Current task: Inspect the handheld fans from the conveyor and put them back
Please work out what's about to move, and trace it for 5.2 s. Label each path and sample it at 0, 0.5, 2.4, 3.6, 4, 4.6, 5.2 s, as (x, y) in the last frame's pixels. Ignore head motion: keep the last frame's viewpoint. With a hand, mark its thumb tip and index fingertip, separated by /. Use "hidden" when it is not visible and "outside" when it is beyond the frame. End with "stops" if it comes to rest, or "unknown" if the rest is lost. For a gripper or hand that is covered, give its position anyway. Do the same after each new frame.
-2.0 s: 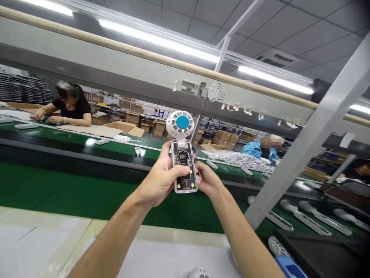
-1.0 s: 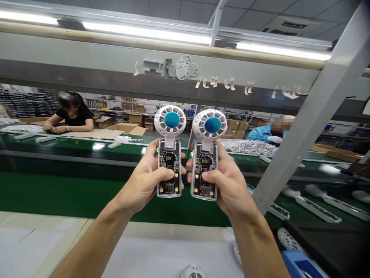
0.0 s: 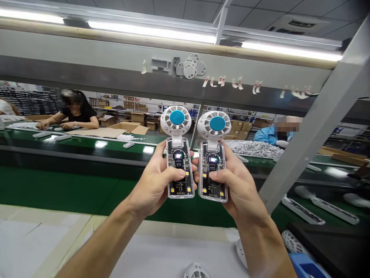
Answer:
white handheld fan with blue center: (179, 153) (179, 154) (159, 156) (203, 177) (223, 204) (104, 195) (104, 195)
white handheld fan with blue center: hidden hidden (186, 179) (155, 198) stops
white handheld fan with blue center: hidden hidden (201, 205) (201, 205) (201, 205) (178, 204) hidden
white handheld fan with blue center: hidden hidden hidden (235, 206) (220, 203) (199, 200) (214, 162)
left hand: (190, 171)/(182, 144) (189, 172)/(184, 147) (175, 174)/(169, 149) (186, 175)/(178, 168) (197, 184)/(186, 179) (166, 193)/(157, 192) (169, 160)/(167, 150)
right hand: (208, 172)/(208, 137) (208, 172)/(207, 136) (181, 173)/(183, 168) (207, 184)/(212, 180) unknown

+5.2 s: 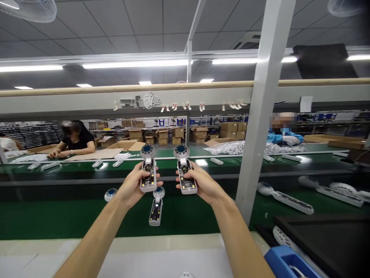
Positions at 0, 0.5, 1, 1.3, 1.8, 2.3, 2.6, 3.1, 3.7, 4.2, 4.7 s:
white handheld fan with blue center: (148, 168) hidden (84, 174) (90, 173) (103, 171) (117, 172) (119, 171) (119, 177) (96, 174) (158, 204) (149, 205)
white handheld fan with blue center: (185, 169) (159, 165) (139, 169) (125, 171) (110, 173) (91, 177) (90, 177) (99, 178) (110, 180) (172, 201) (145, 207)
white handheld fan with blue center: hidden hidden hidden hidden hidden hidden hidden (192, 203) (192, 203) (192, 203) (179, 201)
left hand: (150, 173)/(150, 164) (155, 181)/(147, 157) (151, 181)/(146, 157) (150, 179)/(146, 157) (149, 177)/(144, 158) (148, 180)/(149, 162) (147, 178)/(147, 161) (140, 172)/(134, 168) (122, 165)/(116, 170) (169, 197)/(165, 196) (146, 192)/(142, 192)
right hand: (183, 175)/(182, 162) (173, 180)/(176, 151) (169, 180)/(173, 153) (168, 182)/(170, 153) (169, 181)/(170, 158) (170, 180)/(170, 158) (171, 180)/(172, 156) unknown

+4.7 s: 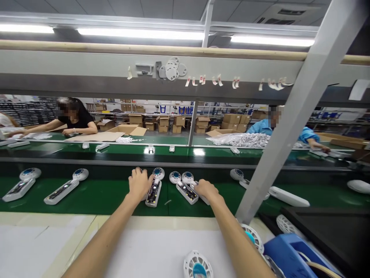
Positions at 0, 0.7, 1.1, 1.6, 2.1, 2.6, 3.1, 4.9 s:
white handheld fan with blue center: (142, 184) (133, 162) (147, 154) (146, 153) (142, 152) (138, 148) (140, 149) (68, 157)
white handheld fan with blue center: (195, 188) (192, 163) (183, 151) hidden hidden (156, 151) (164, 152) (203, 174)
left hand: (152, 176)/(147, 175) (144, 164)/(139, 164) (162, 166)/(162, 149) (170, 169)/(161, 140) (168, 169)/(159, 140) (164, 168)/(155, 139) (163, 164)/(155, 140) (116, 146)/(105, 150)
right hand: (197, 189)/(199, 187) (190, 164)/(190, 167) (194, 161)/(193, 145) (189, 163)/(192, 138) (186, 165)/(190, 139) (186, 168)/(188, 139) (186, 165)/(188, 140) (196, 176)/(200, 170)

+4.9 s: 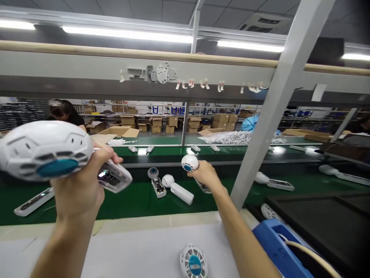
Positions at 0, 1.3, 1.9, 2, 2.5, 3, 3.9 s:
white handheld fan with blue center: (66, 158) (141, 182) (17, 193) stops
white handheld fan with blue center: (195, 171) (181, 193) stops
white handheld fan with blue center: (156, 182) (156, 182) (118, 183) (114, 180) (95, 146) (140, 147) (140, 148)
white handheld fan with blue center: (178, 190) (186, 155) (177, 165) (177, 165) (180, 162) (186, 155) (189, 154)
left hand: (111, 147)/(100, 151) (150, 175)/(143, 176) (126, 181)/(120, 181) (123, 179)/(118, 178) (131, 155)/(132, 146) (153, 165)/(146, 137) (155, 170)/(148, 138)
right hand: (189, 174)/(193, 168) (189, 154)/(184, 152) (174, 162)/(171, 163) (174, 163)/(173, 163) (180, 170)/(175, 156) (182, 169)/(181, 139) (186, 170)/(185, 138)

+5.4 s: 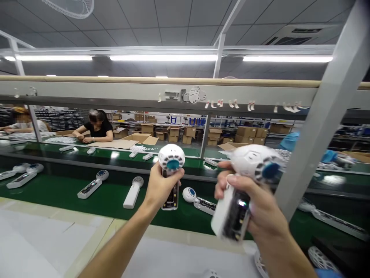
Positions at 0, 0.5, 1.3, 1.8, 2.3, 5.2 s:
white handheld fan with blue center: (171, 176) (151, 166) (168, 179) (172, 190) (185, 195) (109, 187)
white handheld fan with blue center: (243, 192) (231, 198) (224, 202) (219, 206) (139, 189) (139, 189)
white handheld fan with blue center: (199, 201) (199, 201) (199, 201) (199, 201) (199, 201) (196, 179)
white handheld fan with blue center: (332, 218) (332, 218) (332, 218) (332, 218) (332, 218) (216, 172)
left hand: (185, 168)/(177, 165) (162, 159)/(160, 162) (185, 173)/(177, 169) (184, 187)/(177, 177) (177, 203)/(178, 187) (196, 177)/(200, 174)

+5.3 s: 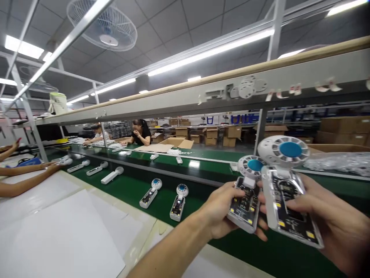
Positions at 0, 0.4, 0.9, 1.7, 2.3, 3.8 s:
white handheld fan with blue center: (247, 195) (224, 172) (230, 173) (231, 175) (229, 175) (193, 173)
white handheld fan with blue center: (287, 192) (286, 182) (285, 184) (285, 185) (283, 185) (297, 204)
left hand: (247, 193)/(252, 186) (236, 190)/(220, 164) (243, 198)/(224, 159) (242, 201)/(227, 160) (240, 196)/(226, 161) (207, 169)/(202, 168)
right hand: (283, 187)/(268, 175) (275, 194)/(271, 164) (278, 206)/(275, 161) (278, 207)/(275, 160) (278, 205)/(272, 161) (266, 204)/(266, 191)

